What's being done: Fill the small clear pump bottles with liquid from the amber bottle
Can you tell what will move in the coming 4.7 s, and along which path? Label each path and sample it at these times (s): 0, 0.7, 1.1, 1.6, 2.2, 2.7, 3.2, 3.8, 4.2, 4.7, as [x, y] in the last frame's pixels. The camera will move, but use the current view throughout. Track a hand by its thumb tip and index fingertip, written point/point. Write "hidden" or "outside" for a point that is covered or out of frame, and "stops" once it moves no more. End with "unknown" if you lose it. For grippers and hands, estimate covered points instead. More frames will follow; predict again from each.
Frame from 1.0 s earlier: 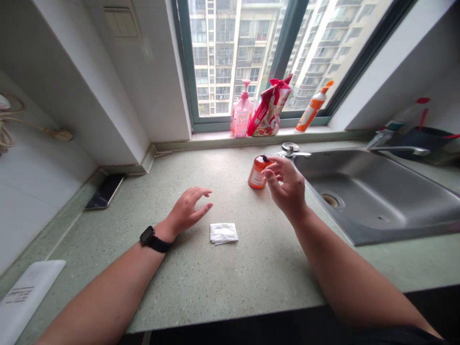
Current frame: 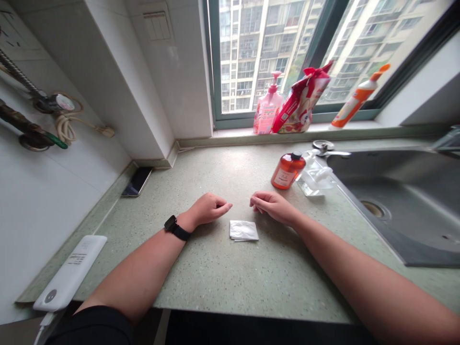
amber bottle: [287, 172] [287, 172] [287, 172] [287, 172] [267, 175] [226, 188] [222, 186] [223, 185] [222, 184] [219, 183]
black bottle cap: [295, 156] [295, 156] [295, 156] [295, 156] [276, 156] [240, 174] [236, 175] [238, 176] [239, 175] [235, 175]
left hand: [233, 207]/[215, 211] [233, 208]/[215, 211] [233, 206]/[217, 211] [231, 206]/[229, 207] [230, 202]/[230, 191] [233, 203]/[221, 176] [229, 198]/[219, 174] stops
right hand: [248, 200]/[251, 209] [247, 202]/[250, 209] [245, 206]/[246, 210] [293, 143]/[291, 142] [270, 159]/[273, 160] [234, 176]/[238, 178] [236, 179]/[231, 169] [238, 180]/[237, 177] [236, 178]/[240, 179] [235, 180]/[230, 177]

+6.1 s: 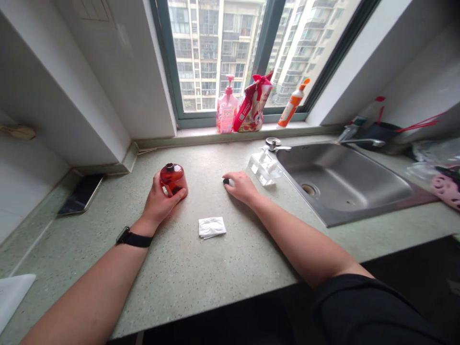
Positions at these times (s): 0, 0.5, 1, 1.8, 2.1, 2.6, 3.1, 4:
small clear square bottle: [267, 173] [267, 173] [266, 172] [229, 190] [208, 200] stops
white pump head with tube: [274, 166] [274, 166] [275, 166] [236, 175] [210, 192] stops
left hand: [184, 191]/[167, 170] [180, 192]/[177, 183] [193, 204]/[193, 206] [202, 209]/[201, 194] [208, 215]/[202, 187] [209, 214]/[204, 191] stops
right hand: [227, 185]/[222, 180] [252, 160]/[249, 151] [271, 169]/[273, 164] [233, 180]/[235, 177] [207, 196]/[212, 192] [202, 199]/[207, 194] [206, 199]/[205, 195] [209, 198]/[213, 192]

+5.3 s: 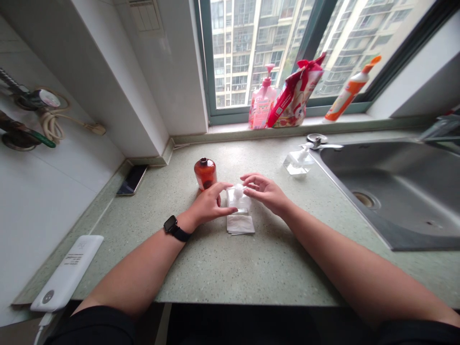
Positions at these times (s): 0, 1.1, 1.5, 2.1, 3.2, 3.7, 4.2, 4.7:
white pump head with tube: [239, 190] [245, 185] [256, 185] [263, 178] [268, 176] [278, 178] stops
right hand: [242, 193]/[243, 189] [243, 193]/[242, 186] [253, 192]/[255, 183] [261, 185]/[261, 175] [268, 181]/[264, 176] [278, 181]/[276, 181] [278, 183]/[276, 183] [274, 175]/[271, 169]

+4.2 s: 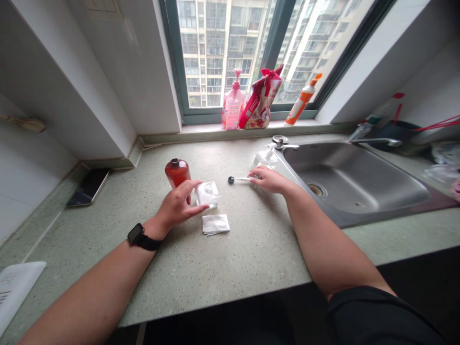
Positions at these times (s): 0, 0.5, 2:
small clear square bottle: [206, 195] [206, 195] [221, 175]
left hand: [208, 206]/[203, 184] [208, 206]/[203, 185] [189, 188]/[174, 165]
right hand: [249, 181]/[248, 181] [245, 173]/[242, 168] [222, 187]/[225, 168]

